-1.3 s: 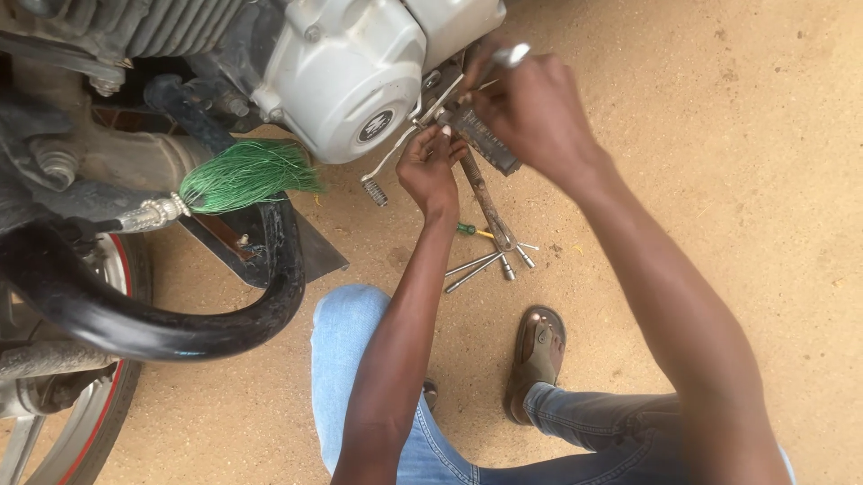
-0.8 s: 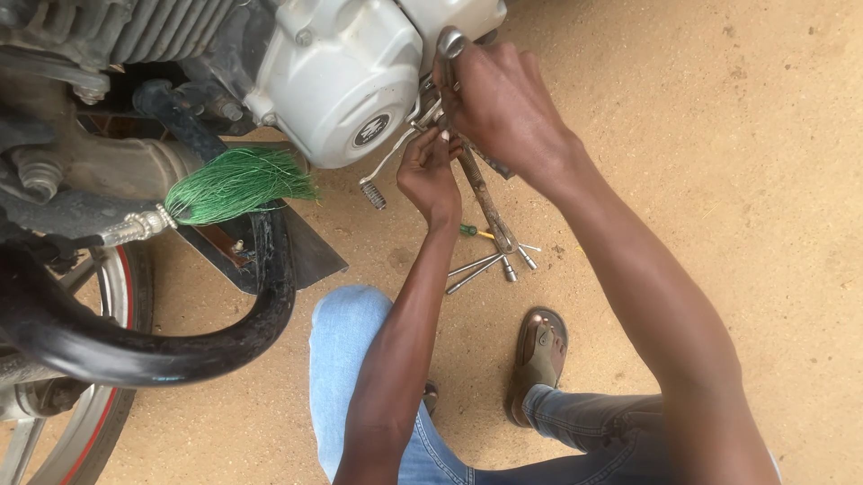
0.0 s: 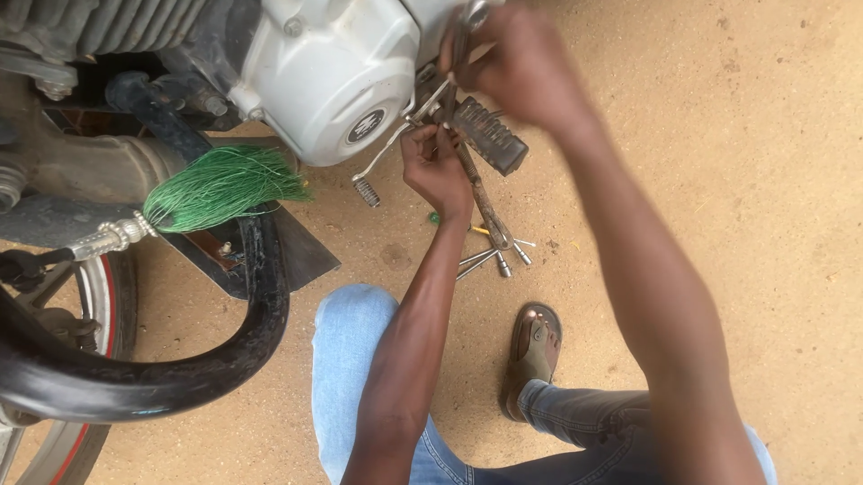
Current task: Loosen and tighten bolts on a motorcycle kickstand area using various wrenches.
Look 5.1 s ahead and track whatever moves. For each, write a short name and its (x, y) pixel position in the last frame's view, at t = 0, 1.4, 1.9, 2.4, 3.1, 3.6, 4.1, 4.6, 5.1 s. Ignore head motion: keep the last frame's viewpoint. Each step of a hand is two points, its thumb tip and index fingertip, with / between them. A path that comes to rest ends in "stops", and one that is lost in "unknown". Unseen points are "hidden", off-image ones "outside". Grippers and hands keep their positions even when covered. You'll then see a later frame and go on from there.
silver offset ring spanner: (462, 57) (461, 93) (409, 162) (407, 182) (414, 173) (417, 179) (419, 183) (413, 177) (457, 191)
left hand: (443, 129)/(438, 128) (448, 127)/(449, 120) (472, 131)/(465, 138) (454, 138)/(455, 128) (463, 134)/(455, 121) (469, 140)/(447, 130) (452, 163)/(444, 170) (467, 145)/(431, 177) (471, 165)/(465, 136)
right hand: (469, 75)/(450, 66) (476, 68)/(460, 64) (400, 149)/(393, 137) (378, 201)/(392, 198) (395, 209)/(385, 196) (407, 202)/(396, 202) (407, 196)/(380, 204) (388, 195)/(378, 192) (454, 185)/(437, 183)

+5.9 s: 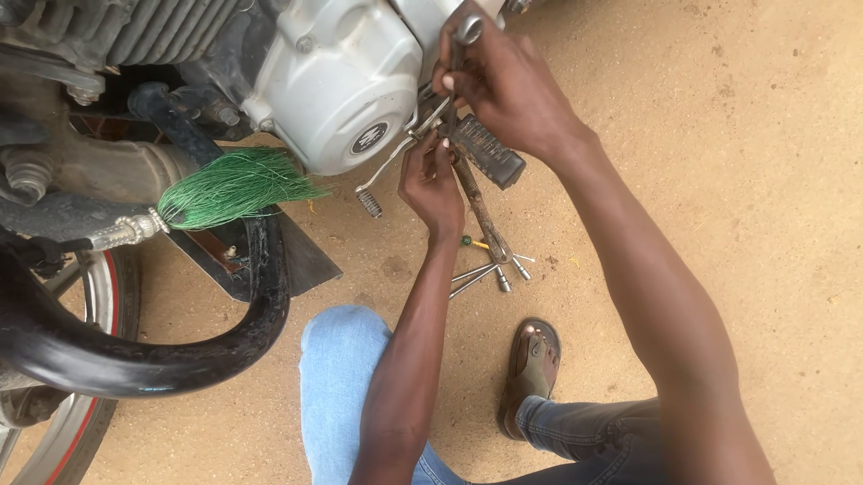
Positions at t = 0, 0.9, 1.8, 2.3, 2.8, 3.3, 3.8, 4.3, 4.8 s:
silver offset ring spanner: (456, 75) (434, 114) (375, 200) (368, 211) (499, 94) (421, 118) (414, 140) (433, 178) (434, 257)
left hand: (442, 146)/(436, 128) (439, 143)/(435, 138) (429, 158)/(419, 148) (432, 165)/(421, 150) (426, 158)/(422, 139) (433, 150)/(423, 134) (436, 130)/(429, 126) (432, 168)/(422, 165) (453, 208)/(432, 203)
right hand: (461, 68)/(453, 53) (437, 100)/(421, 85) (338, 244)/(334, 233) (312, 246)/(321, 235) (524, 40)/(503, 51) (399, 107)/(393, 95) (370, 173)/(385, 131) (402, 221)/(401, 184) (399, 280)/(390, 273)

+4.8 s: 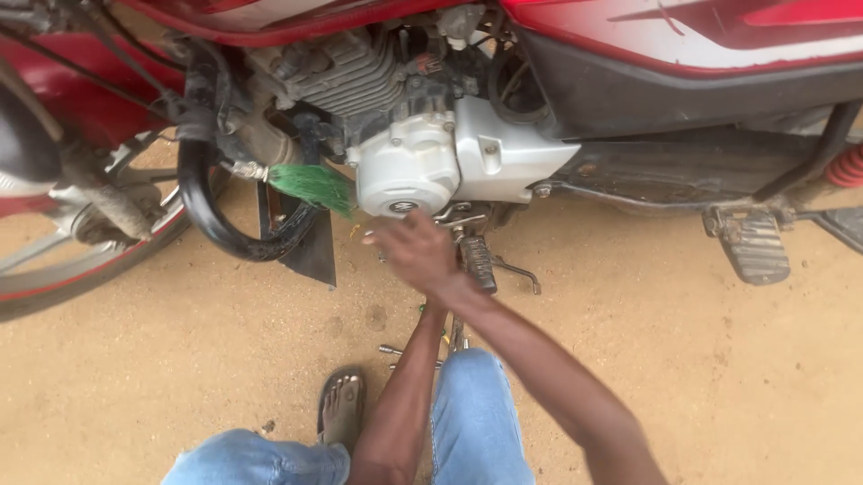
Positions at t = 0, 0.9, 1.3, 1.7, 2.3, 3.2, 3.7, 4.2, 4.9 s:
silver offset ring spanner: (409, 237) (389, 233) (484, 174) (452, 179) (435, 189) (478, 186) (429, 190) (425, 190) (415, 204)
left hand: (449, 246)/(440, 236) (439, 238)/(439, 227) (462, 214)/(463, 206) (470, 209)/(471, 210) (464, 216)/(468, 205) (458, 217)/(459, 215) (466, 214)/(463, 206) (454, 235)/(447, 229) (465, 217)/(463, 217)
right hand: (380, 234)/(378, 225) (364, 238)/(359, 230) (500, 159)/(495, 150) (449, 169)/(441, 163) (420, 195)/(410, 185) (497, 169)/(492, 161) (417, 190)/(411, 181) (418, 190)/(401, 176) (384, 215)/(369, 202)

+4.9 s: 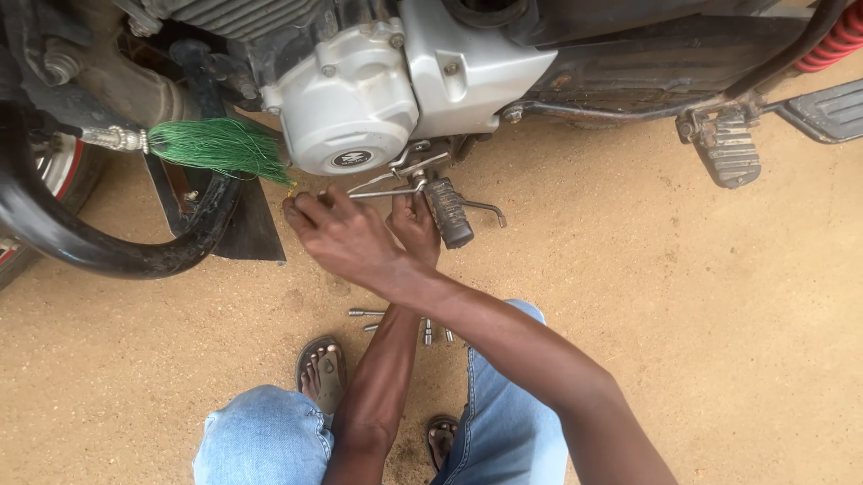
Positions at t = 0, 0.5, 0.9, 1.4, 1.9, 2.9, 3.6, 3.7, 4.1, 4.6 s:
silver offset ring spanner: (357, 195) (351, 226) (356, 209) (353, 207) (406, 171) (365, 216) (336, 221) (342, 219) (326, 237) (473, 241)
left hand: (418, 194)/(414, 194) (419, 198)/(419, 192) (423, 196)/(419, 185) (397, 205)/(394, 191) (411, 191)/(415, 183) (426, 202)/(424, 195) (548, 249)/(551, 245) (575, 268)/(579, 263) (434, 250)/(435, 244) (394, 270)/(394, 266)
right hand: (319, 216)/(296, 202) (309, 264)/(305, 257) (306, 240)/(287, 226) (334, 227)/(313, 222) (426, 143)/(392, 150) (309, 242)/(307, 235) (395, 202)/(393, 198) (401, 204)/(397, 198) (406, 237)/(394, 223) (430, 245)/(398, 239)

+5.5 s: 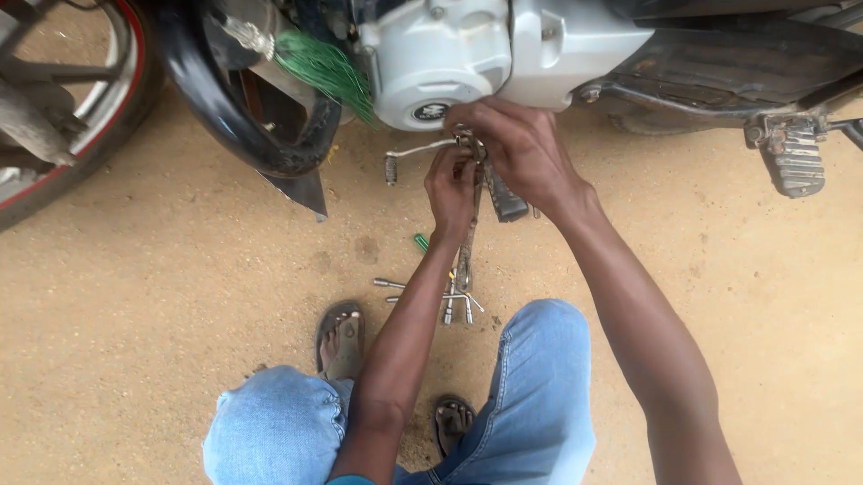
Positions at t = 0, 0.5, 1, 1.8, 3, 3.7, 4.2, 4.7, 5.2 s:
silver offset ring spanner: (469, 139) (481, 130) (426, 154) (426, 153) (416, 166) (417, 164) (412, 164) stops
left hand: (473, 162)/(471, 152) (471, 163)/(473, 163) (475, 169)/(460, 154) (479, 159)/(466, 148) (475, 161)/(465, 149) (462, 159)/(456, 156) (333, 162)/(351, 166) (350, 153)/(362, 184) (351, 149)/(354, 171)
right hand: (489, 115)/(455, 114) (499, 97)/(467, 104) (385, 163)/(363, 155) (379, 173)/(351, 159) (381, 187)/(335, 180) (376, 192)/(344, 182) (384, 198)/(361, 185) (404, 173)/(400, 153) (413, 166)/(420, 164)

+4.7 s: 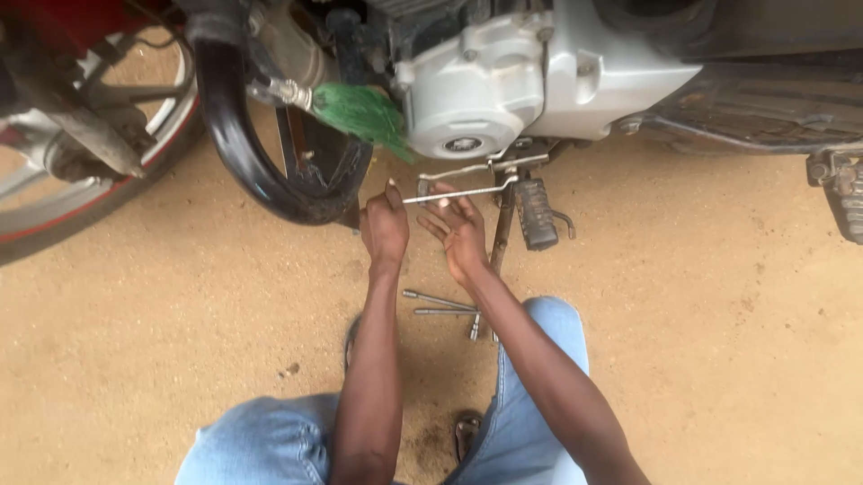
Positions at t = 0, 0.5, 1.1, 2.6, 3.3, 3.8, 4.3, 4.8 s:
silver offset ring spanner: (446, 195) (444, 193) (436, 194) (536, 150) (579, 148) (538, 168) (500, 186) (486, 187)
left hand: (391, 185)/(400, 213) (391, 182)/(393, 203) (387, 185)/(392, 205) (523, 188)/(530, 180) (519, 200)/(523, 192) (519, 198)/(523, 190) (521, 202)/(521, 204) (518, 223)/(521, 207)
right hand: (440, 206)/(437, 187) (448, 201)/(455, 198) (458, 194)/(450, 188) (552, 193)/(548, 159) (556, 186)/(551, 175) (539, 185)/(542, 165) (533, 195)/(516, 185) (494, 197)/(495, 187)

